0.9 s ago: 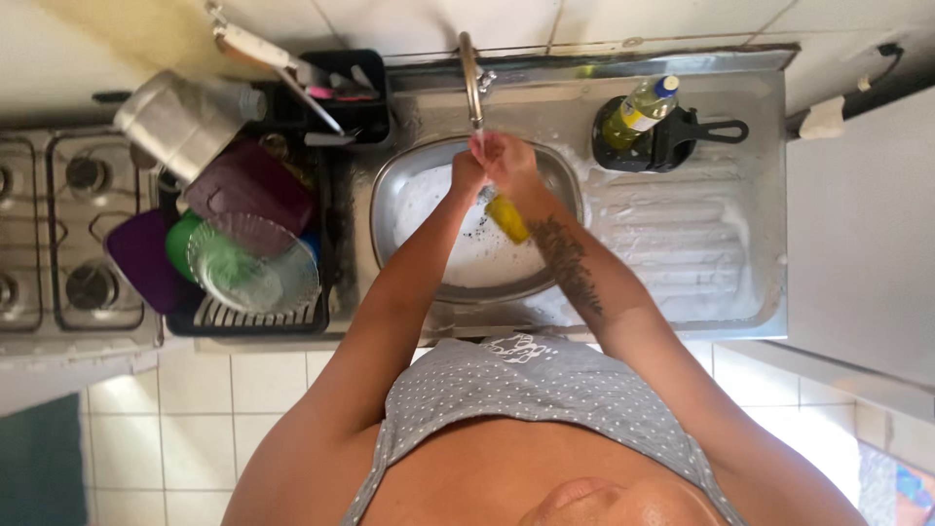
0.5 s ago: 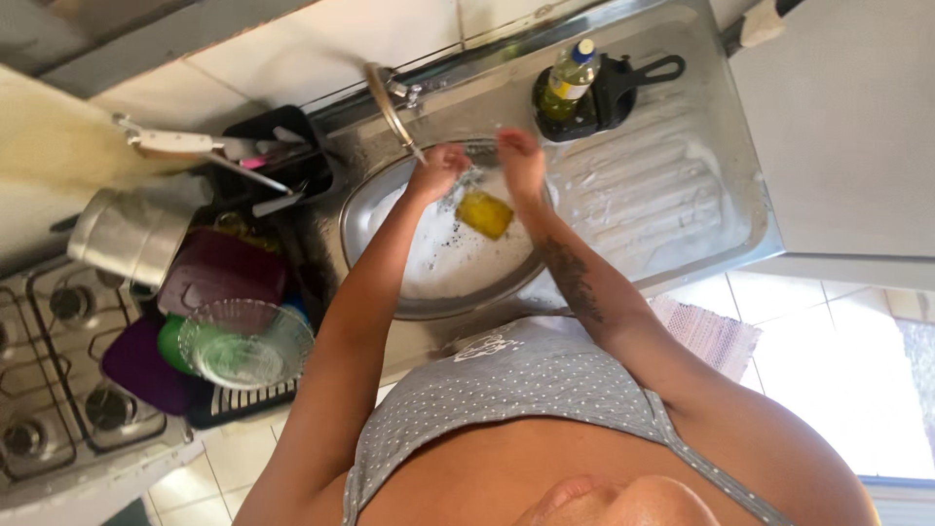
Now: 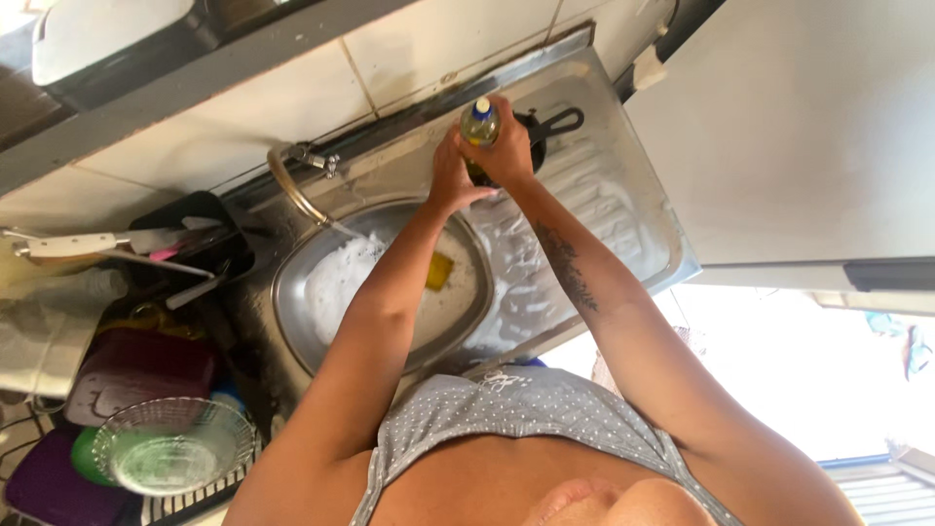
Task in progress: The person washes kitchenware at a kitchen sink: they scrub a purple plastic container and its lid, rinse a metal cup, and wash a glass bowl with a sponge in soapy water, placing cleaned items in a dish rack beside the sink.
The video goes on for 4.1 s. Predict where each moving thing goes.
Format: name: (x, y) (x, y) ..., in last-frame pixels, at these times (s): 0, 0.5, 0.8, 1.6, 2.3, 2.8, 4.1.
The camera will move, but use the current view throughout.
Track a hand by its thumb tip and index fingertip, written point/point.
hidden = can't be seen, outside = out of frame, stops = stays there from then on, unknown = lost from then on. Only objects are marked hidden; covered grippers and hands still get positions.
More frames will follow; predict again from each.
yellow dish soap bottle: (481, 129) (370, 253) (345, 289) (336, 275) (329, 273) (340, 277) (348, 283)
black plastic sink caddy: (514, 150) (398, 293) (374, 325) (371, 318) (373, 298) (374, 315) (380, 319)
yellow sponge: (437, 270) (437, 270) (437, 270) (437, 270) (409, 264) (415, 284) (481, 133)
left hand: (495, 188)/(462, 118) (401, 308)/(355, 267) (379, 351)/(326, 311) (368, 321)/(330, 291) (352, 305)/(318, 286) (357, 309)/(321, 286) (362, 317)/(327, 292)
right hand: (455, 137)/(488, 93) (352, 271)/(372, 232) (325, 304)/(351, 263) (330, 291)/(336, 274) (415, 298)/(418, 265) (404, 291)/(400, 284) (489, 145)/(493, 138)

